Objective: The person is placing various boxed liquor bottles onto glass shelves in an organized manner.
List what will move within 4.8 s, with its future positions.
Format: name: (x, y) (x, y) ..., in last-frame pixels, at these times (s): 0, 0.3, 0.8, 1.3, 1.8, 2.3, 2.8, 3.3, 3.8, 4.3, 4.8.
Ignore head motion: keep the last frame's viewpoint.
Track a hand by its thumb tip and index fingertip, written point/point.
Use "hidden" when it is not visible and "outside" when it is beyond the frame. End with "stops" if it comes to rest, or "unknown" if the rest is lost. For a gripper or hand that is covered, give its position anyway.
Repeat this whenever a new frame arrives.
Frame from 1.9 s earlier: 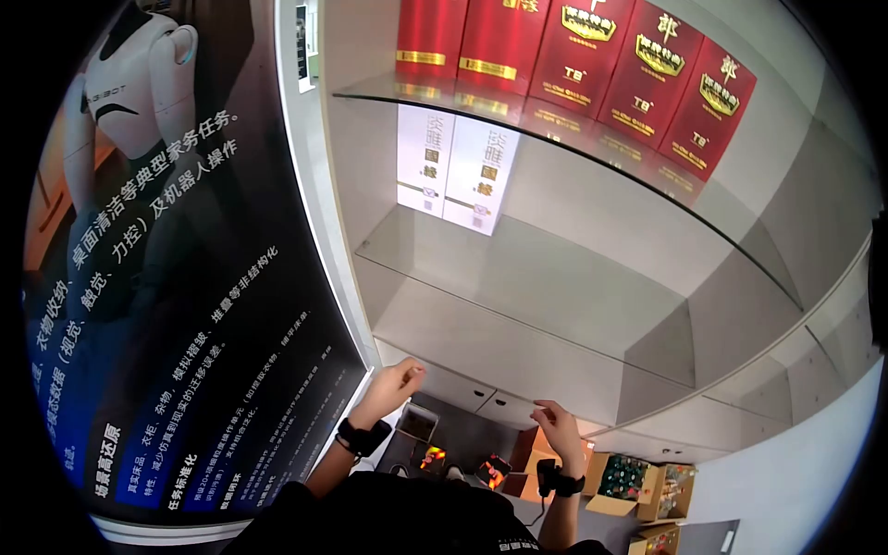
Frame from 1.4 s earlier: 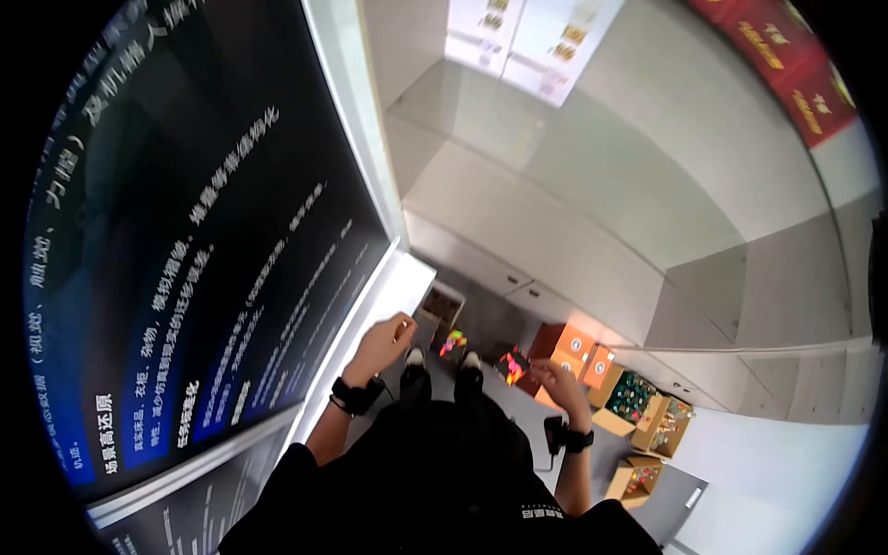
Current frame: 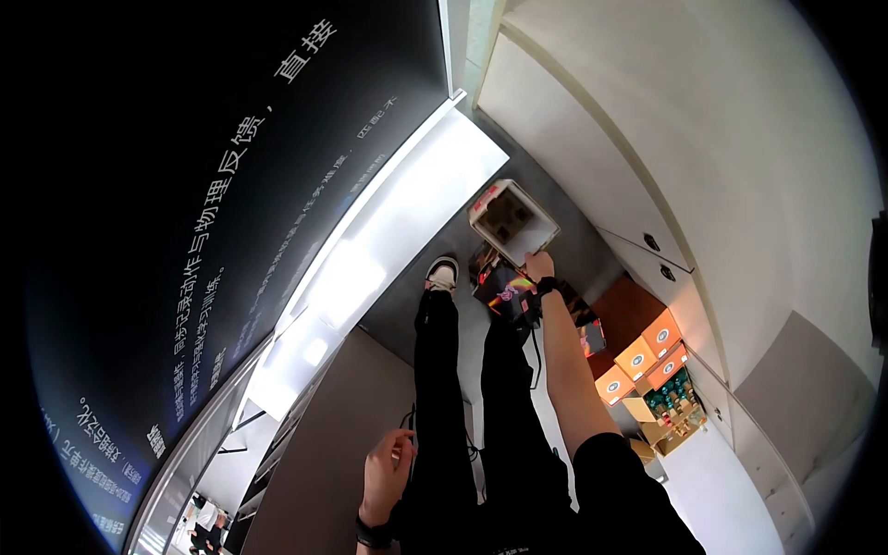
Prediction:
red open-top liquor box: (511, 226) (534, 216) (673, 359) (683, 530) (640, 530) outside hidden hidden hidden hidden hidden
left hand: (408, 438)/(411, 429) (420, 455)/(421, 443) outside outside outside unknown
right hand: (524, 245)/(526, 263) (553, 238)/(557, 254) (703, 439)/(701, 421) (736, 540)/(712, 525) outside/(729, 531) unknown

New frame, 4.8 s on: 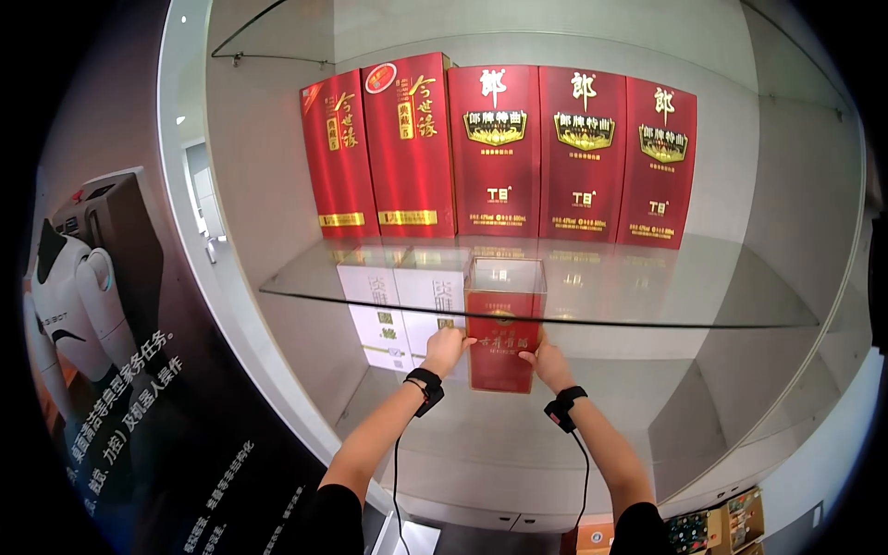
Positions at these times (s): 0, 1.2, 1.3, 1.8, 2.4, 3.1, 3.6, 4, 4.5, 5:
black holographic liquor box: outside outside outside outside outside outside outside outside (436, 548) outside
left hand: (478, 339)/(459, 339) (354, 544)/outside outside outside outside outside outside outside outside outside/(404, 546)
right hand: (518, 351)/(540, 325) (520, 526)/(519, 509) (539, 546)/(539, 535) outside/(457, 545) outside outside outside outside outside/(447, 524) outside

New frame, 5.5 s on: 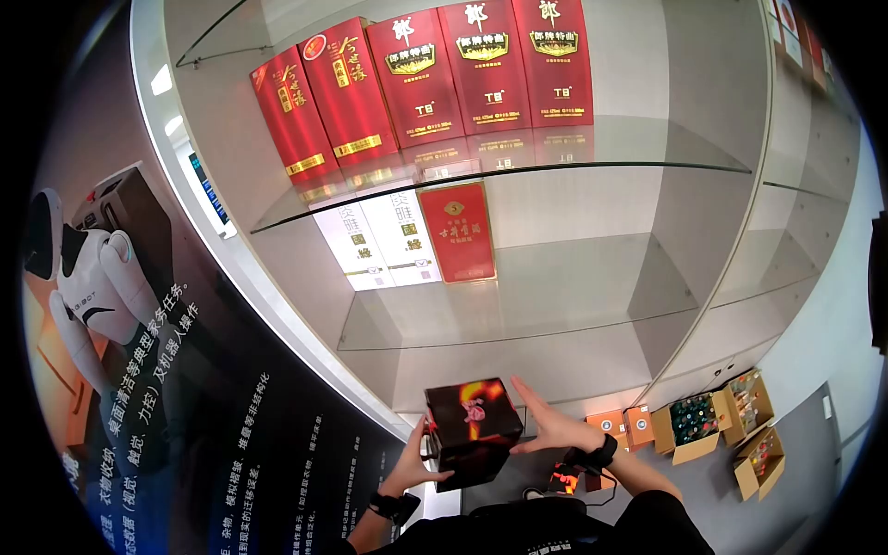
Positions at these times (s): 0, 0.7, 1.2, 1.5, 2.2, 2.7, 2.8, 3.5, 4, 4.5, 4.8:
black holographic liquor box: (472, 432) (492, 390) (524, 263) (530, 268) (536, 258) (518, 228) (515, 221) (518, 215) (510, 222) stops
left hand: (452, 470)/(424, 412) (491, 428)/(480, 382) (522, 290)/(513, 262) (527, 288)/(511, 257) (528, 257)/(514, 220) (505, 217)/(493, 185) (501, 209)/(490, 177) (514, 244)/(493, 204) (401, 457)/(405, 466) (537, 421)/(536, 425) (521, 458)/(520, 460)
right hand: (513, 449)/(516, 374) (545, 422)/(543, 344) (565, 302)/(576, 228) (568, 296)/(575, 235) (570, 262)/(577, 210) (541, 224)/(548, 182) (538, 217)/(543, 175) (535, 223)/(555, 184) (594, 434)/(599, 437) (579, 450)/(579, 454) (579, 505)/(584, 505)

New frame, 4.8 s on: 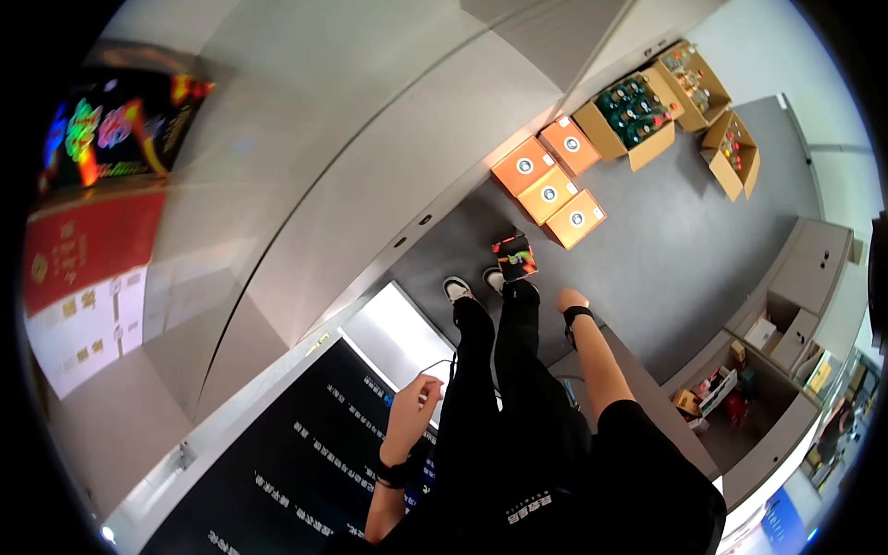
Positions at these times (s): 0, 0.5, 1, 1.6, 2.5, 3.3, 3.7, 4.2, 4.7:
black holographic liquor box: (515, 258) (511, 247) (516, 247) (522, 310) (155, 224) (152, 72) (227, 11) outside outside
left hand: (437, 382)/(439, 380) (415, 370)/(420, 368) (413, 369)/(416, 366) (453, 397)/(380, 286) (223, 447)/(93, 306) unknown
right hand: (554, 301)/(561, 293) (497, 262)/(527, 230) (511, 261)/(532, 222) (632, 430)/(646, 299) (298, 520)/(72, 167) unknown

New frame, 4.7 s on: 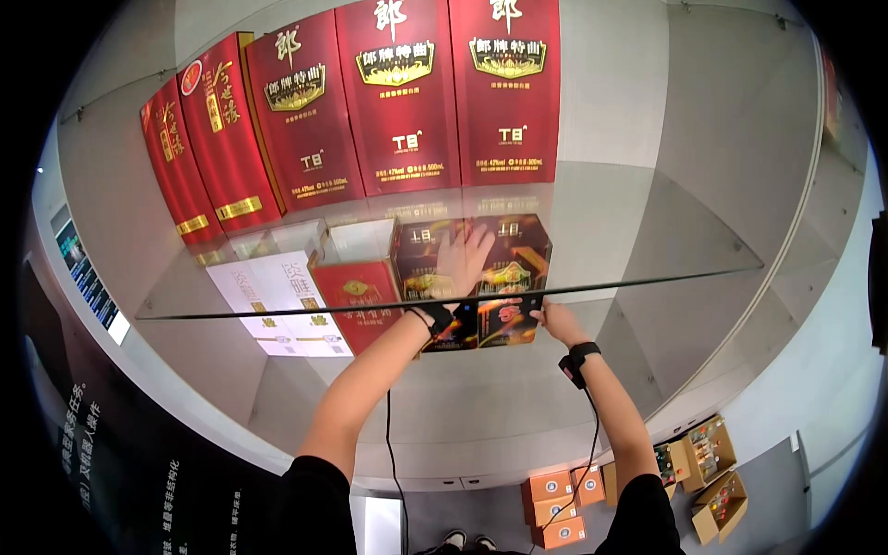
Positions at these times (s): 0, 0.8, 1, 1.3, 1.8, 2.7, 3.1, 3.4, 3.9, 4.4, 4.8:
left hand: (484, 266)/(487, 233) (504, 280)/(497, 226) (470, 430)/(477, 400) (389, 504)/(387, 505) (385, 511)/(386, 515) outside outside (579, 533)/(573, 535) (631, 495)/(625, 496) (647, 508)/(641, 511) outside
right hand: (529, 310)/(540, 307) (575, 467)/(582, 447) (615, 540)/(619, 535) (581, 536)/(585, 531) (437, 522)/(437, 512) outside outside (654, 551)/(654, 545) (665, 520)/(662, 517) (689, 481)/(685, 478) (627, 529)/(623, 517)

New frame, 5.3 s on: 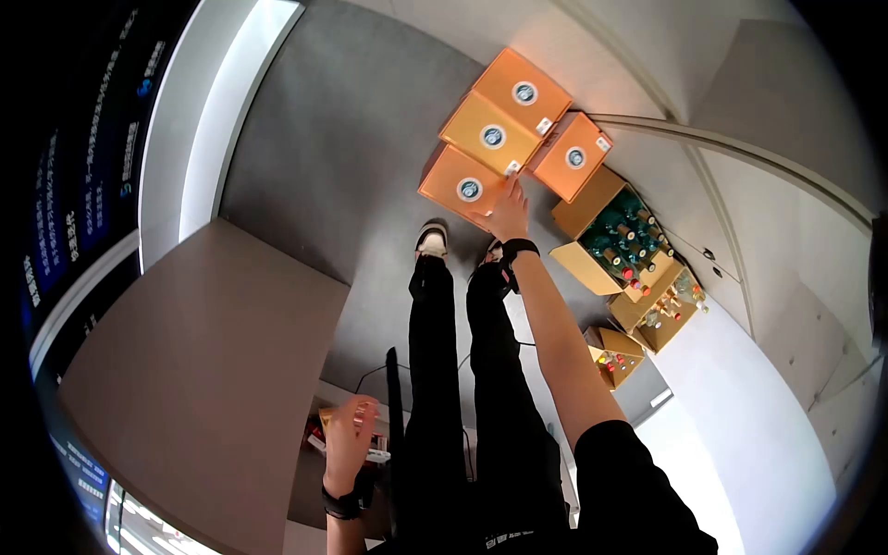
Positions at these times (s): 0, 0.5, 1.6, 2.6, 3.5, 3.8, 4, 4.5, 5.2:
right hand: (468, 212)/(513, 167) (470, 228)/(488, 170) unknown

